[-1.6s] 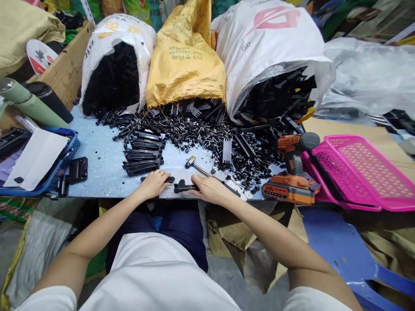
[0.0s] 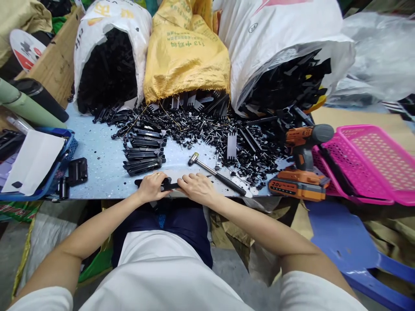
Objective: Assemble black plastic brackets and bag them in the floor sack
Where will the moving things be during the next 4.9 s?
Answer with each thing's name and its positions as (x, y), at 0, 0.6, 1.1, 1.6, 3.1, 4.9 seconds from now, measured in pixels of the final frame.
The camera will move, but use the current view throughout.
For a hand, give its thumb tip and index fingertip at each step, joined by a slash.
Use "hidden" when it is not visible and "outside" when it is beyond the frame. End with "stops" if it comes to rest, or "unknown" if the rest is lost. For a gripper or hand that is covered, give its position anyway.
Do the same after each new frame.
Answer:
black plastic hinged bracket: (170, 185) (173, 181) (173, 181) (166, 180) (173, 195) (159, 270)
left hand: (172, 191)/(167, 181) (183, 140)/(185, 139) (148, 171)/(151, 168) (152, 170)/(155, 166) (169, 189)/(161, 190) (158, 268)/(167, 230)
right hand: (178, 187)/(181, 184) (193, 150)/(192, 148) (190, 151)/(186, 149) (184, 174)/(186, 175) (184, 196)/(196, 185) (152, 204)/(143, 193)

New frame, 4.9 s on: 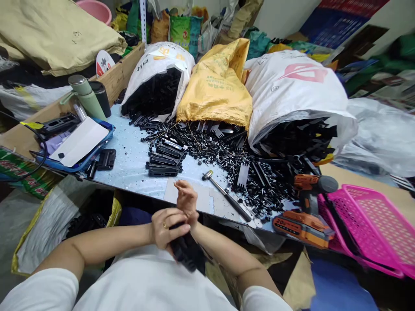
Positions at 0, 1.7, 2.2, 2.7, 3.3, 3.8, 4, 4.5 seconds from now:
orange cordless drill: (309, 206) hidden (208, 132) (185, 125) (181, 129) (175, 135) (173, 139) (162, 150)
bunch of assembled black brackets: (166, 159) (166, 171) (158, 170) stops
left hand: (177, 249)/(187, 222) (187, 172)/(182, 160) (192, 168)/(186, 154) (190, 168)/(185, 155) (191, 169)/(186, 155) (190, 169)/(186, 155) (190, 169)/(186, 155) (173, 191)/(171, 170)

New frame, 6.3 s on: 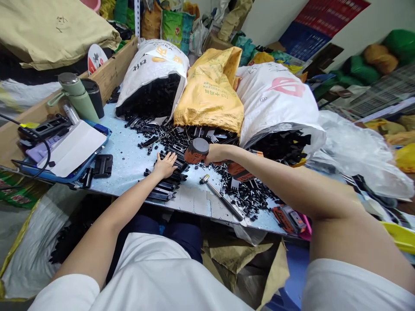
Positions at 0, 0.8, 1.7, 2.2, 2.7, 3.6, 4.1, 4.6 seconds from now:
orange cordless drill: (215, 157) (214, 169) (202, 184) (277, 193) (281, 195) (287, 200) stops
bunch of assembled black brackets: (166, 177) (166, 177) (166, 177) (166, 177) (166, 177) (160, 187) (132, 206) (73, 239)
left hand: (176, 165)/(178, 156) (172, 203)/(171, 180) (167, 200)/(169, 184) (173, 199)/(172, 195) (172, 201)/(173, 194) (149, 206)/(149, 206) (127, 222)/(116, 211) unknown
right hand: (206, 165)/(205, 162) (201, 182)/(201, 177) (196, 205)/(196, 197) (270, 188)/(271, 193) unknown

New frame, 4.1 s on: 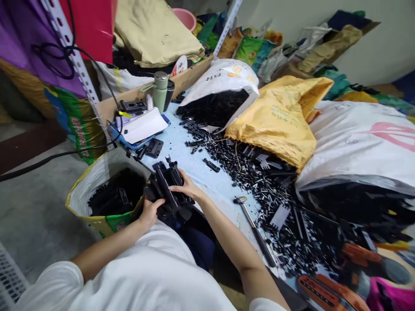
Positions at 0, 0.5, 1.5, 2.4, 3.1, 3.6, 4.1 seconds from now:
bunch of assembled black brackets: (167, 187) (118, 190) hidden hidden hidden hidden hidden
handful of black plastic links: hidden hidden hidden hidden hidden (202, 108) (193, 142)
right hand: (169, 187)/(172, 167) (127, 197)/(131, 187) (232, 216)/(240, 213) (222, 215)/(233, 206) (222, 217)/(233, 206) unknown

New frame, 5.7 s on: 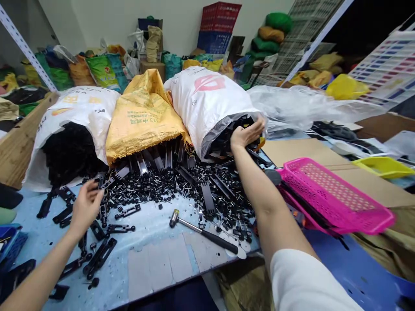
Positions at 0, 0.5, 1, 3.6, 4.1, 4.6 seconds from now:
white sack with red logo: (217, 111) (210, 109) (201, 108) (204, 121) stops
yellow woven sack: (145, 117) (145, 117) (135, 113) (136, 116) stops
black plastic pronged bracket body: hidden hidden hidden (162, 267) (156, 269) (152, 276)
black plastic link arm: hidden hidden hidden (126, 268) (135, 279) (138, 289)

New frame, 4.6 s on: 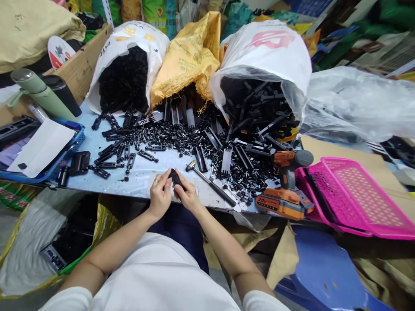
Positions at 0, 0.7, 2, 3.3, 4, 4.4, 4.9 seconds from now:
small black-handled hammer: (211, 183) (230, 181) (254, 187) stops
black plastic pronged bracket body: (176, 180) (178, 184) (180, 192) (168, 184) (162, 189) (161, 189) (178, 189)
black plastic link arm: (169, 178) hidden (155, 183) (158, 194) hidden hidden hidden
left hand: (168, 178)/(171, 168) (169, 184)/(177, 180) (184, 201)/(180, 182) (151, 179)/(147, 183) (161, 195)/(153, 200) (162, 192)/(158, 196) (173, 191)/(173, 180)
right hand: (177, 185)/(176, 169) (225, 175)/(218, 164) (186, 196)/(190, 192) (187, 174)/(185, 174) (157, 192)/(151, 181) (155, 189)/(152, 178) (187, 196)/(198, 193)

